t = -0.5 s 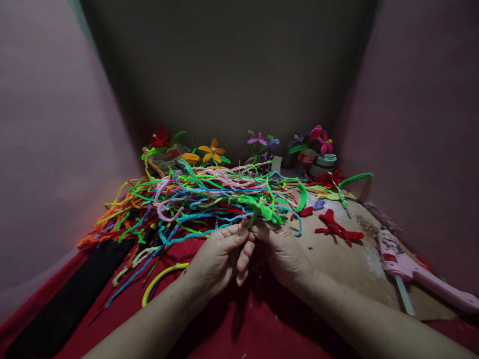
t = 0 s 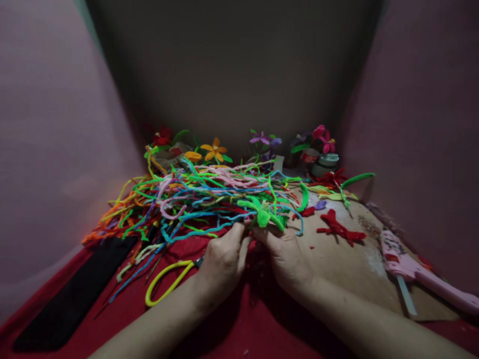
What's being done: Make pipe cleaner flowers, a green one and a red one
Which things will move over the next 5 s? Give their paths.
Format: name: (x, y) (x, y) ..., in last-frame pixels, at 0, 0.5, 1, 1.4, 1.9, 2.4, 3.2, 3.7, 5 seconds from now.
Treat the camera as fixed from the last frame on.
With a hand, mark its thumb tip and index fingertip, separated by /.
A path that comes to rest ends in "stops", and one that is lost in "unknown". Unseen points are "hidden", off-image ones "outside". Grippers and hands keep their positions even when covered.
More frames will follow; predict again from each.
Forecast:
left hand: (251, 239)/(254, 237) (252, 231)/(250, 238) (250, 227)/(249, 237) (253, 227)/(254, 236) (250, 237)/(253, 242) (253, 228)/(252, 238) (256, 233)/(251, 245) (252, 230)/(251, 239) (257, 233)/(257, 236)
right hand: (256, 225)/(251, 217) (252, 232)/(246, 219) (255, 228)/(244, 228) (256, 229)/(252, 229) (254, 228)/(253, 231) (255, 230)/(247, 224) (257, 228)/(254, 226) (254, 229)/(248, 222) (260, 229)/(258, 225)

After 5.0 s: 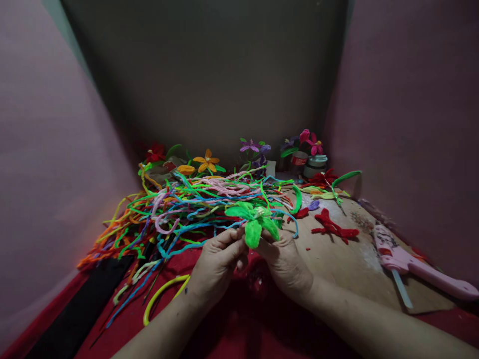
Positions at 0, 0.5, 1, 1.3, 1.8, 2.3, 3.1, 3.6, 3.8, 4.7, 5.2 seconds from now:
left hand: (249, 240)/(251, 243) (247, 237)/(250, 237) (243, 239)/(248, 243) (243, 243)/(247, 244) (243, 242)/(248, 243) (245, 248)/(247, 256) (246, 238)/(246, 249) (243, 245)/(247, 251) (248, 245)/(251, 253) (243, 242)/(244, 254) (242, 243)/(245, 242)
right hand: (251, 237)/(249, 233) (244, 239)/(239, 243) (245, 238)/(242, 246) (244, 243)/(240, 240) (245, 245)/(240, 237) (250, 245)/(242, 237) (248, 236)/(245, 237) (248, 241)/(242, 234) (247, 237)/(249, 238) (245, 238)/(239, 231) (246, 234)/(244, 230)

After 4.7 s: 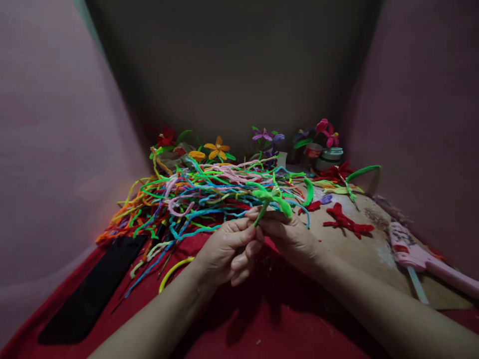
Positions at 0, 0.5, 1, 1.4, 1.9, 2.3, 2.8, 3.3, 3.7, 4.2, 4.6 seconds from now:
left hand: (258, 227)/(259, 239) (255, 229)/(258, 229) (257, 222)/(255, 234) (259, 224)/(259, 228) (257, 227)/(258, 233) (258, 230)/(260, 237) (261, 232)/(262, 233) (252, 231)/(260, 237) (261, 228)/(261, 240) (260, 229)/(263, 240) (262, 231)/(264, 235)
right hand: (261, 223)/(254, 217) (262, 219)/(260, 215) (260, 219)/(256, 223) (261, 222)/(256, 216) (262, 223)/(256, 221) (263, 225)/(254, 217) (263, 221)/(259, 217) (261, 223)/(259, 220) (262, 223)/(259, 225) (260, 226)/(258, 225) (264, 219)/(267, 227)

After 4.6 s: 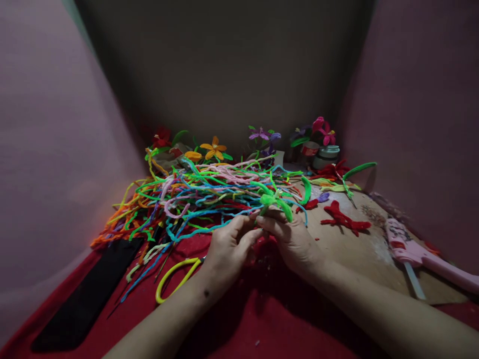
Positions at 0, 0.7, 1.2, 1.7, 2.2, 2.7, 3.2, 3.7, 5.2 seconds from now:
left hand: (259, 231)/(261, 235) (256, 223)/(255, 231) (254, 227)/(254, 234) (256, 232)/(258, 236) (255, 224)/(254, 235) (255, 223)/(252, 236) (255, 224)/(260, 235) (261, 228)/(257, 225) (254, 222)/(256, 233)
right hand: (260, 219)/(264, 226) (258, 222)/(250, 215) (259, 224)/(253, 215) (258, 223)/(264, 230) (258, 221)/(249, 219) (257, 223)/(251, 219) (257, 225)/(256, 228) (261, 220)/(256, 215) (257, 221)/(253, 225)

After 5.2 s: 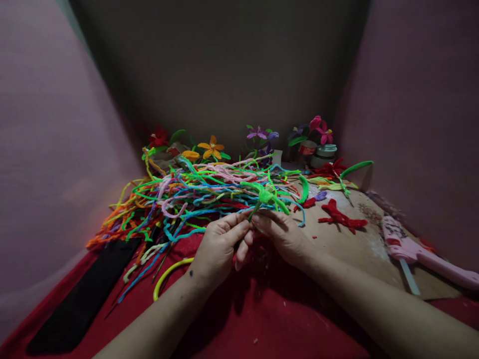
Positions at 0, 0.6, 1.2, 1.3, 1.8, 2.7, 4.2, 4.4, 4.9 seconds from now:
left hand: (252, 221)/(254, 232) (254, 224)/(254, 234) (248, 227)/(251, 239) (251, 224)/(251, 239) (255, 223)/(255, 235) (251, 226)/(251, 232) (251, 224)/(251, 245) (254, 224)/(254, 242) (252, 225)/(253, 231)
right hand: (255, 220)/(251, 223) (257, 220)/(249, 213) (255, 222)/(253, 223) (254, 223)/(252, 222) (256, 223)/(249, 217) (254, 223)/(249, 222) (256, 225)/(249, 216) (257, 225)/(252, 217) (256, 221)/(252, 219)

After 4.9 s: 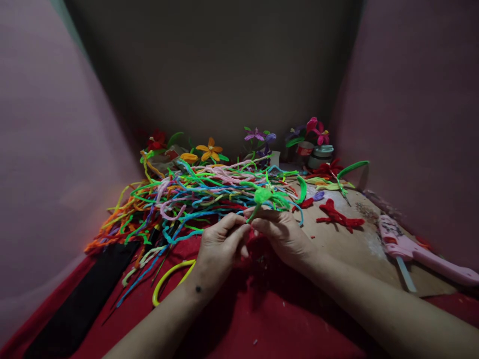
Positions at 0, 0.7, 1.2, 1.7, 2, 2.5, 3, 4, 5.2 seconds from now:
green pipe cleaner flower: (264, 197) (269, 197) (272, 195) (269, 196) (270, 194) (271, 193) (274, 195) (370, 146) (299, 181)
green pipe cleaner leaf: (303, 189) (303, 189) (303, 189) (303, 189) (303, 189) (303, 189) (303, 189) (288, 229) (264, 189)
left hand: (250, 226)/(252, 232) (253, 225)/(256, 241) (256, 223)/(256, 230) (252, 224)/(251, 237) (254, 225)/(255, 240) (253, 227)/(258, 237) (258, 229)/(253, 236) (295, 219)/(289, 219) (261, 212)/(257, 215)
right hand: (254, 222)/(250, 220) (255, 219)/(248, 219) (260, 214)/(255, 226) (255, 217)/(247, 216) (254, 216)/(247, 216) (255, 219)/(246, 217) (255, 217)/(247, 221) (336, 167)/(328, 166) (281, 207)/(275, 210)

